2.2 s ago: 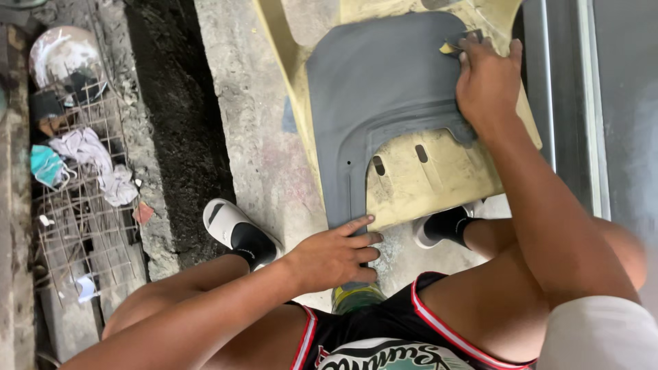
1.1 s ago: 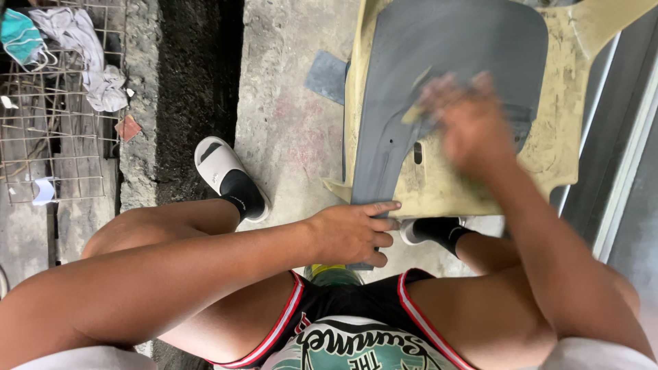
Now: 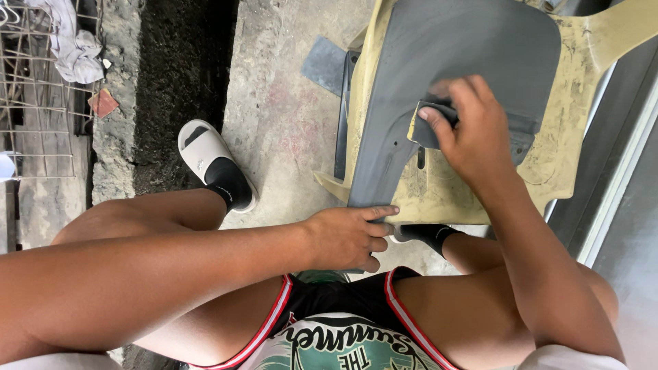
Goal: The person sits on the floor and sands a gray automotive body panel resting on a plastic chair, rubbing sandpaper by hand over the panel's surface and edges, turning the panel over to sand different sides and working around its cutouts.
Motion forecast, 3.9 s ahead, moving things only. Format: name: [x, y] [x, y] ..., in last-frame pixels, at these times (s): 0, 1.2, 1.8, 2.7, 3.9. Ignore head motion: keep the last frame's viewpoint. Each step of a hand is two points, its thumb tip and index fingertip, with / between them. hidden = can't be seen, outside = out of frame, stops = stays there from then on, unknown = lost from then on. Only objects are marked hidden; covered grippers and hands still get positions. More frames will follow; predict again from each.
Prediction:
gray automotive panel: [450, 70] [464, 59] [460, 59] [461, 59] [466, 54]
sandpaper with yellow sponge pad: [432, 123] [447, 104] [429, 110] [440, 106] [442, 90]
left hand: [351, 258]/[361, 264] [366, 245]/[378, 251] [366, 245]/[375, 254] [366, 246]/[374, 255] [370, 247]/[379, 252]
right hand: [427, 111]/[433, 94] [443, 118]/[436, 91] [445, 117]/[426, 94] [444, 121]/[425, 93] [452, 110]/[438, 76]

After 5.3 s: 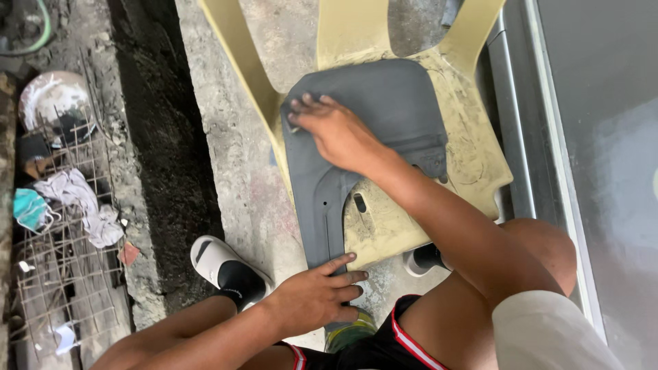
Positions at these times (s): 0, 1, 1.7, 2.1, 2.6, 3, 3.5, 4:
gray automotive panel: [355, 134] [350, 132] [346, 132] [340, 135] [341, 141] [344, 140] [346, 135] [338, 141]
sandpaper with yellow sponge pad: [298, 116] [362, 109] [341, 215] [350, 167] [340, 187] [341, 245] [352, 270] [348, 267]
left hand: [332, 311]/[348, 314] [325, 298]/[335, 297] [364, 301]/[352, 285] [364, 304]/[353, 290] [368, 304]/[358, 295] [365, 305]/[354, 292] stops
right hand: [323, 120]/[295, 110] [386, 128]/[363, 112] [366, 229]/[350, 228] [371, 180]/[348, 182] [360, 195]/[333, 194] [350, 246]/[333, 253] [362, 281]/[344, 287] [360, 276]/[336, 278]

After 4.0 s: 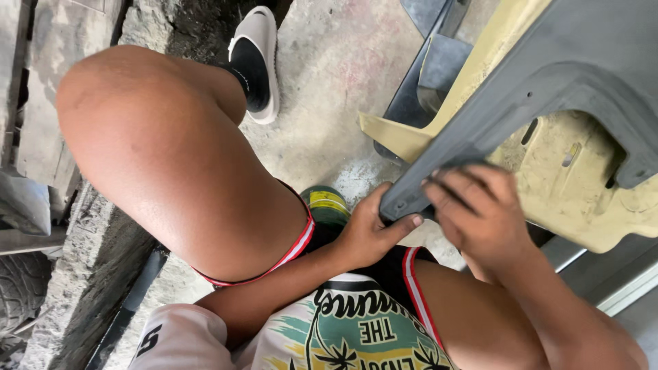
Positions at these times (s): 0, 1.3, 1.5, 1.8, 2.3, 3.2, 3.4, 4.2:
gray automotive panel: [601, 49] [591, 73] [585, 83] [578, 91] [579, 89] [569, 103] [567, 106] [545, 120]
sandpaper with yellow sponge pad: [444, 183] [440, 205] [457, 189] [467, 187] [418, 227] [466, 261] [420, 245] [400, 235]
left hand: [418, 221]/[412, 199] [391, 212]/[409, 210] [384, 204]/[411, 217] [385, 207]/[411, 214] [379, 215]/[403, 204] [371, 226]/[422, 225] [381, 243]/[423, 235] [380, 243]/[417, 241]
right hand: [443, 199]/[428, 183] [423, 232]/[415, 228] [458, 201]/[440, 200] [447, 212]/[437, 206] [417, 248]/[405, 223] [468, 271]/[467, 248] [429, 261]/[422, 230] [414, 257]/[410, 224]

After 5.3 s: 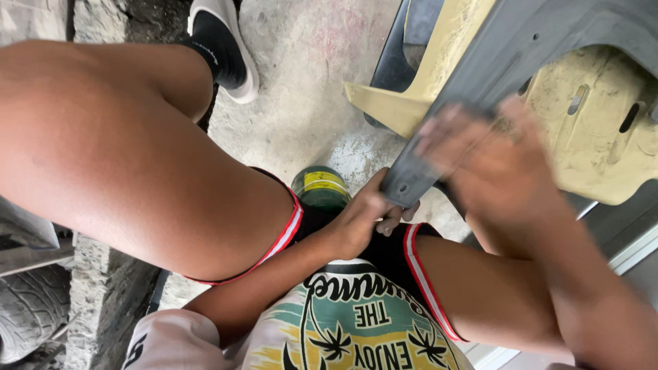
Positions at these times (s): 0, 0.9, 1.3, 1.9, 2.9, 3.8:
gray automotive panel: [571, 14] outside outside outside outside [597, 2]
sandpaper with yellow sponge pad: [452, 123] [408, 135] [508, 25] [433, 126] outside [488, 114]
left hand: [373, 203]/[414, 182] [415, 199]/[408, 183] [417, 198]/[406, 184] [422, 189]/[414, 162] [350, 170]/[395, 167] [393, 168]/[415, 154]
right hand: [473, 161]/[433, 144] [412, 188]/[378, 163] [508, 102]/[484, 80] [472, 175]/[429, 154] [625, 23]/outside [513, 157]/[475, 136]

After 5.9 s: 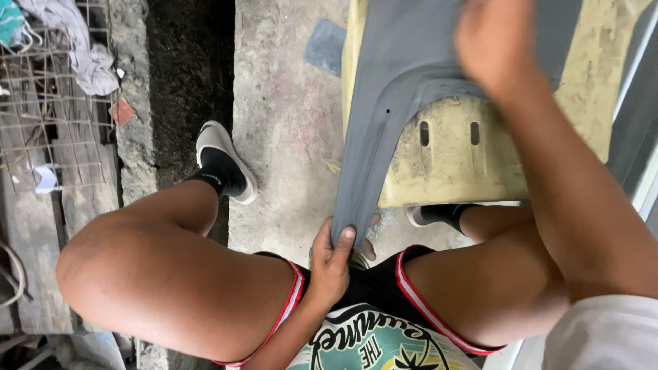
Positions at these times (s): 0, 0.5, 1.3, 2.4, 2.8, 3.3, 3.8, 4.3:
gray automotive panel: [432, 46] [429, 48] [452, 51] [441, 48] [436, 47] [450, 54] [445, 58] [446, 59]
sandpaper with yellow sponge pad: hidden outside outside [414, 8] outside outside [518, 62] [505, 96]
left hand: [350, 227]/[361, 220] [348, 226]/[358, 222] [350, 221]/[359, 218] [367, 222]/[363, 223] stops
right hand: [478, 10]/[473, 10] [441, 4]/outside [514, 6]/outside [408, 47]/outside outside outside [495, 94]/[503, 48] [481, 127]/[494, 87]

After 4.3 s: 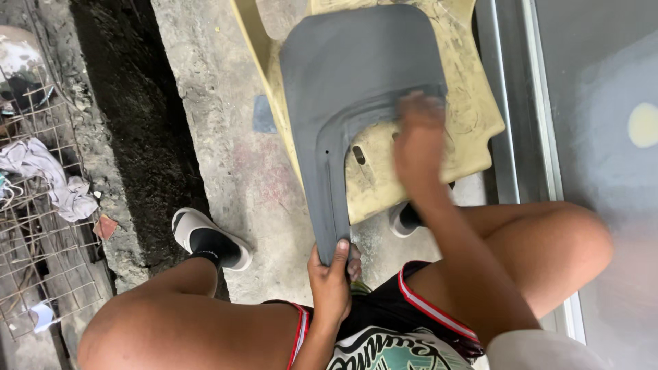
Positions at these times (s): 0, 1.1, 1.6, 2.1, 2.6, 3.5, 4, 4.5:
sandpaper with yellow sponge pad: [413, 101] [357, 119] [333, 142] [332, 148] [366, 75] [329, 144] [352, 86] [365, 57]
right hand: [407, 130]/[403, 97] [373, 152]/[355, 125] [351, 180]/[330, 157] [354, 189]/[332, 160] [376, 100]/[357, 78] [353, 152]/[325, 142] [364, 118]/[334, 103] [383, 81]/[358, 73]

